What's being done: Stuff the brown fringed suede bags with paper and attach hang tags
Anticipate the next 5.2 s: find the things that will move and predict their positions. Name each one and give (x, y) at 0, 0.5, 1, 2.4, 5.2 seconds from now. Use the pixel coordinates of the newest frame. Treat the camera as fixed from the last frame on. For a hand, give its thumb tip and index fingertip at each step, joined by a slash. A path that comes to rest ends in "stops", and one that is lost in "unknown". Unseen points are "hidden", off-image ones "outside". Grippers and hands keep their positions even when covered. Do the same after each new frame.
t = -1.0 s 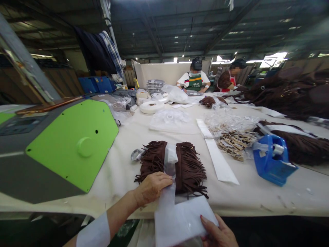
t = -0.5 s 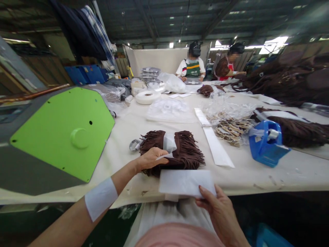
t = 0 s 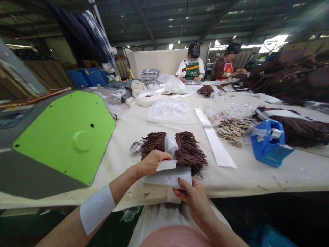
brown fringed suede bag: (174, 152) (173, 151) (172, 154) (166, 147) (167, 148)
white foam stuffing sheet: (170, 178) (166, 180) (180, 178) hidden hidden
translucent wrapping strip: (170, 151) (169, 151) (168, 160) (168, 143) (170, 146)
left hand: (172, 165)/(173, 167) (170, 164)/(171, 165) (170, 172)/(172, 169) (171, 164)/(174, 162) (172, 164)/(175, 165)
right hand: (178, 177)/(181, 178) (168, 182)/(171, 181) (181, 175)/(186, 172) (173, 137)/(167, 136) (173, 139)/(167, 138)

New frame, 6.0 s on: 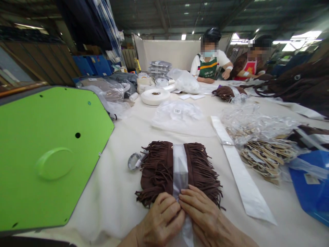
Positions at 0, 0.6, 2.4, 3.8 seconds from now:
translucent wrapping strip: (180, 175) (180, 176) (182, 184) (180, 169)
left hand: (181, 220)/(187, 213) (178, 223)/(181, 223) (181, 223)/(188, 213) (178, 218)/(185, 203)
right hand: (192, 216)/(177, 205) (190, 220)/(180, 211) outside/(185, 243) (183, 187)/(181, 194)

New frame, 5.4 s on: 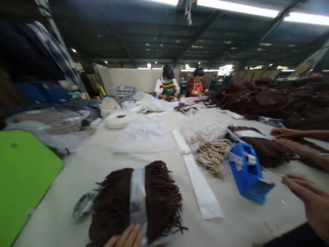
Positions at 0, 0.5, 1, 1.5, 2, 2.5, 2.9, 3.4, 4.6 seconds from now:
brown fringed suede bag: hidden hidden (142, 206) (145, 207) (147, 205) (146, 198) (142, 202) (142, 205) (135, 191)
translucent wrapping strip: hidden hidden (140, 200) (143, 191) (146, 198) (143, 191) (140, 196) stops

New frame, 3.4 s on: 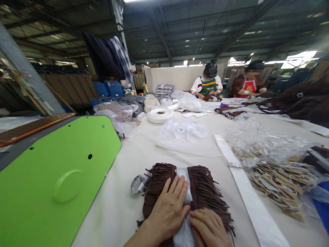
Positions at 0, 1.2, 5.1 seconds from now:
brown fringed suede bag: (184, 204) (176, 183) (204, 172)
left hand: (188, 206)/(189, 183) (158, 165)/(163, 164) unknown
right hand: (195, 223)/(187, 215) (178, 171)/(172, 167) (271, 184)/(269, 177)

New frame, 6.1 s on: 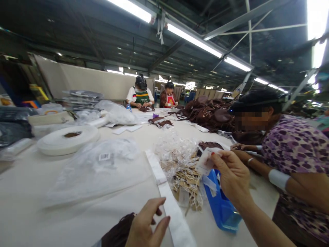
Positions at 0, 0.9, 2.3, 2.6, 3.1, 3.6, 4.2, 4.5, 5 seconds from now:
brown hang tag with string: (195, 199) outside (95, 240) (84, 227) (80, 208) (85, 221) outside outside outside
small clear plastic packet: (207, 161) (180, 168) (142, 202) (139, 203) (138, 209) (139, 212) hidden hidden hidden
right hand: (213, 155)/(213, 156) (185, 158)/(186, 161) (146, 203)/(150, 204) (140, 211)/(146, 207) (138, 217)/(142, 213) (140, 219)/(143, 218) outside/(107, 204) outside/(67, 241) outside

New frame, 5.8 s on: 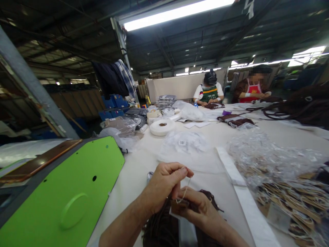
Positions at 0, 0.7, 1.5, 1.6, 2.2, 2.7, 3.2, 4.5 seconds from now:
brown fringed suede bag: (177, 226) (177, 226) (177, 226) (178, 224) (184, 224) (185, 226) (186, 225) (185, 229)
brown hang tag with string: (178, 207) (167, 185) (155, 180) (158, 183) (154, 189) (152, 192) (152, 192) hidden
left hand: (189, 168)/(193, 177) (166, 168)/(168, 177) (148, 179)/(150, 186) (148, 188)/(149, 189) (148, 196)/(153, 192) (148, 197)/(153, 191) (149, 198)/(151, 201) (141, 207)/(146, 209)
right hand: (178, 210)/(175, 207) (164, 181)/(163, 165) (153, 180)/(152, 185) (155, 183)/(154, 188) (154, 186)/(155, 194) (153, 190)/(154, 197) (152, 190)/(154, 197) (148, 196)/(140, 204)

